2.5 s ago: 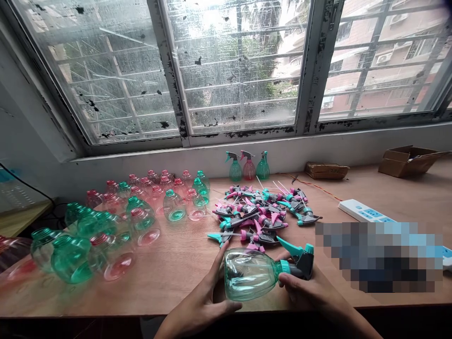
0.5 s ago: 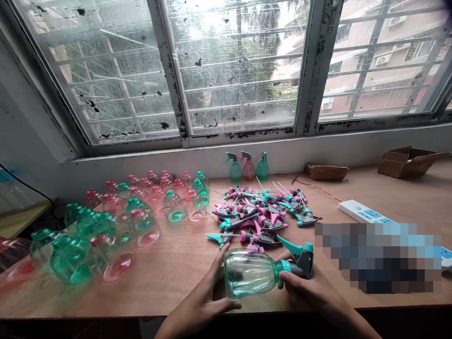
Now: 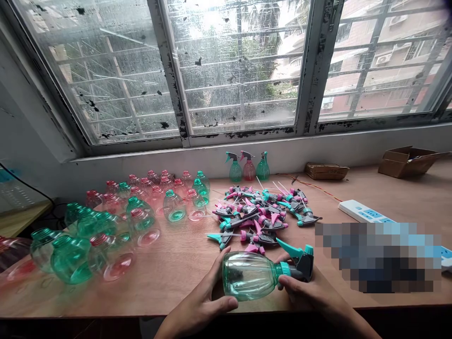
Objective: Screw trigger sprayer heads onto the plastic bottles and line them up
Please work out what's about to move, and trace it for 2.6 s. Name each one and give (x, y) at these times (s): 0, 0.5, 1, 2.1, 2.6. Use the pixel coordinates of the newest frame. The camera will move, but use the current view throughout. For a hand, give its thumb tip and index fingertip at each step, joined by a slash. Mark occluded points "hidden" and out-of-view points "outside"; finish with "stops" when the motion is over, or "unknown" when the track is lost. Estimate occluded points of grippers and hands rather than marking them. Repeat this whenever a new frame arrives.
left hand: (236, 304)/(230, 246) (239, 309)/(228, 243) (237, 309)/(229, 244) (239, 313)/(230, 243) (238, 307)/(226, 243)

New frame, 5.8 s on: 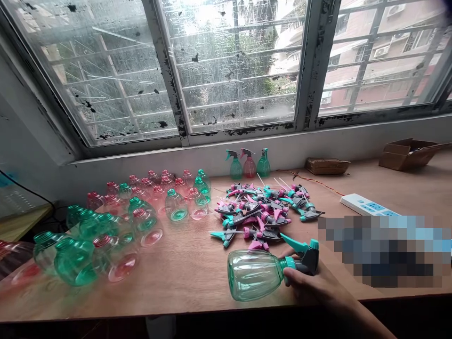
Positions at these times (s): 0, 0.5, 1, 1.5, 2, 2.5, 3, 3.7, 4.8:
clear green plastic bottle: (254, 275) (255, 272) (256, 273) (256, 267) (259, 264) (258, 265) (258, 263) (258, 266) (258, 267)
right hand: (285, 267)/(284, 263) (284, 265)/(285, 267) (286, 266)/(286, 262) (285, 263)/(286, 275) (288, 258)/(289, 270) (287, 257)/(285, 254) stops

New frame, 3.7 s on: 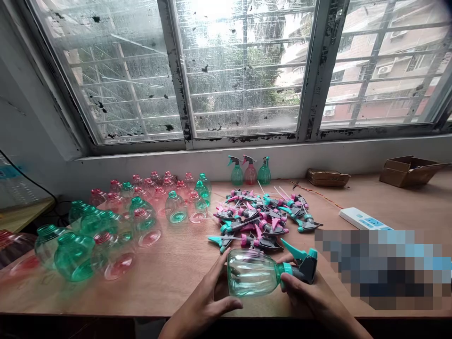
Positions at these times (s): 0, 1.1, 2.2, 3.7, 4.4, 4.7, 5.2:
left hand: (241, 307)/(233, 246) (242, 308)/(234, 244) (240, 306)/(230, 243) (240, 313)/(231, 245) (241, 315)/(233, 243) (240, 319)/(233, 244) (240, 311)/(232, 242)

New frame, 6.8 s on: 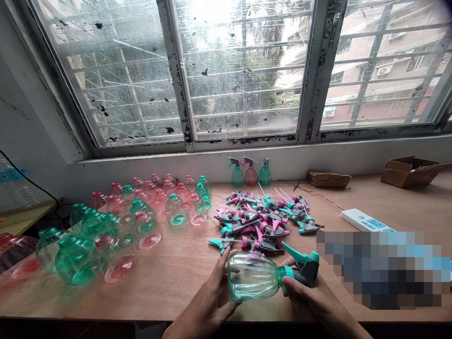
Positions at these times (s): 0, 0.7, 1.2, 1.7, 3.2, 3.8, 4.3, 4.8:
left hand: (242, 300)/(232, 245) (241, 303)/(233, 247) (241, 311)/(231, 248) (241, 314)/(230, 247) (242, 319)/(233, 246) (243, 304)/(228, 244) (243, 321)/(236, 246) (241, 315)/(227, 244)

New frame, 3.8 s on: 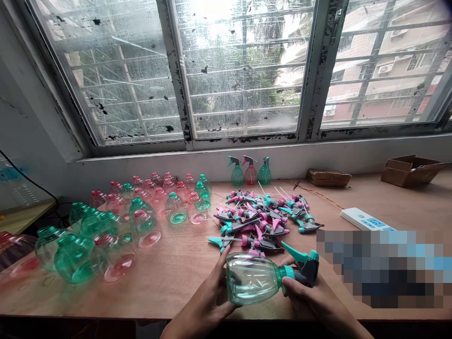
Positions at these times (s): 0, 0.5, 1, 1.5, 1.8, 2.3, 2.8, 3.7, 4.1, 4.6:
left hand: (242, 303)/(228, 243) (242, 320)/(235, 245) (241, 314)/(227, 243) (241, 307)/(230, 243) (242, 307)/(230, 245) (240, 305)/(227, 244) (241, 307)/(231, 246) (243, 309)/(232, 244) (242, 320)/(228, 243) (243, 312)/(228, 243)

